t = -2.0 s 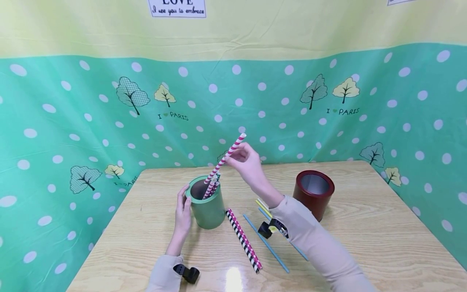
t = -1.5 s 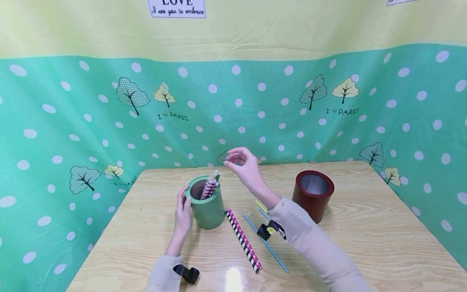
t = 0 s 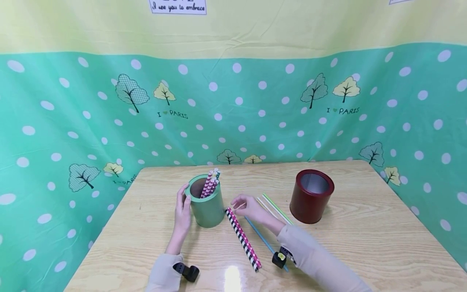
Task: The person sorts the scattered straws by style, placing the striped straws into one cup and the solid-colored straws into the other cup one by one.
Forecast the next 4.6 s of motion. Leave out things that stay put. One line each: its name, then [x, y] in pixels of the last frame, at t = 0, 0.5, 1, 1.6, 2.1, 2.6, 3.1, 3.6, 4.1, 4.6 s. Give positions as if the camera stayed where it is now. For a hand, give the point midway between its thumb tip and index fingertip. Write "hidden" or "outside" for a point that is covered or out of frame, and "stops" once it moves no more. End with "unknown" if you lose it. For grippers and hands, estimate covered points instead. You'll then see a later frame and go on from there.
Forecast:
pink polka-dot straw: [244, 236] [244, 236] [244, 236] [244, 236] [244, 235] [245, 236] [246, 236] [248, 236] [248, 230] [248, 222]
right hand: [230, 210] [232, 221] [234, 224] [235, 225] [234, 226] [234, 227] [233, 230] [234, 228] [237, 219] [239, 209]

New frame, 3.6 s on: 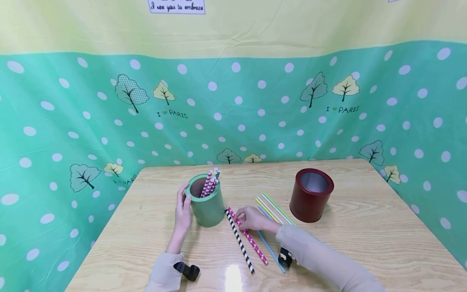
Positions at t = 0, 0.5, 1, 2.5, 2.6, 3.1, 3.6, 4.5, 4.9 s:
pink polka-dot straw: [247, 235] [248, 229] [248, 222] [236, 188] [235, 187] [233, 175] [222, 170] [210, 187] [210, 187]
right hand: [234, 227] [237, 218] [239, 208] [237, 175] [236, 173] [236, 166] [222, 166] [221, 185] [224, 199]

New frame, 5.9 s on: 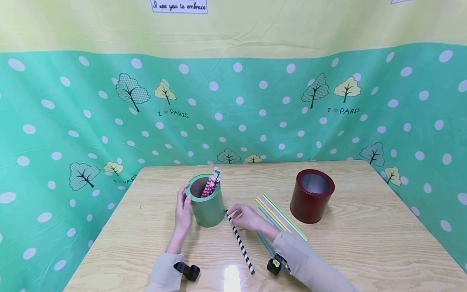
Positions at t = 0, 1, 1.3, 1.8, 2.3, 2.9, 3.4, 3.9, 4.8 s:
black and white striped straw: [239, 241] [239, 241] [239, 241] [239, 240] [240, 240] [241, 237] [241, 228] [239, 220] [237, 198]
right hand: [227, 221] [230, 231] [229, 233] [229, 236] [229, 236] [231, 229] [233, 217] [234, 208] [235, 189]

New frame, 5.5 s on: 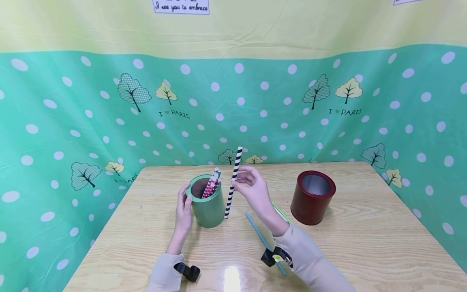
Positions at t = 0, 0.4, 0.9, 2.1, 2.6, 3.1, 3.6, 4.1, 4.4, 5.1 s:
black and white striped straw: [233, 183] [230, 174] [226, 162] [210, 183] stops
left hand: [185, 191] [185, 191] [185, 191] [186, 191] [182, 191] [187, 195] [219, 202] [251, 217] [260, 224] [265, 239]
right hand: [232, 177] [229, 168] [227, 158] [225, 159] [240, 173] [265, 183] [294, 184] [318, 189] [324, 192] [327, 198]

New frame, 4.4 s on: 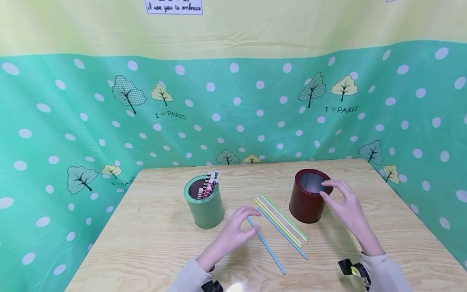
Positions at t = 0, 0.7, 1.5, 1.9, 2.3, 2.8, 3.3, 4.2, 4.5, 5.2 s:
blue straw: [264, 242] [264, 242] [264, 242] [264, 241] [265, 242] [264, 242] [265, 242] [272, 226] [275, 216] [284, 193]
left hand: [258, 224] [263, 238] [262, 240] [262, 241] [263, 244] [262, 244] [263, 244] [267, 229] [271, 218] [283, 195]

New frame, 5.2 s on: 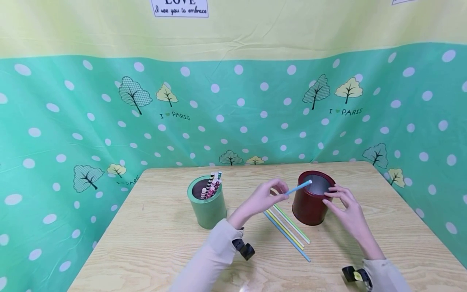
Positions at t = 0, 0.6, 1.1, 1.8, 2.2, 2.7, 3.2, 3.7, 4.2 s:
blue straw: [287, 194] [296, 173] [301, 165] [302, 171] [307, 186] stops
left hand: [286, 196] [293, 179] [300, 170] [302, 173] [298, 178] [292, 199] [289, 215] [284, 225] [279, 229]

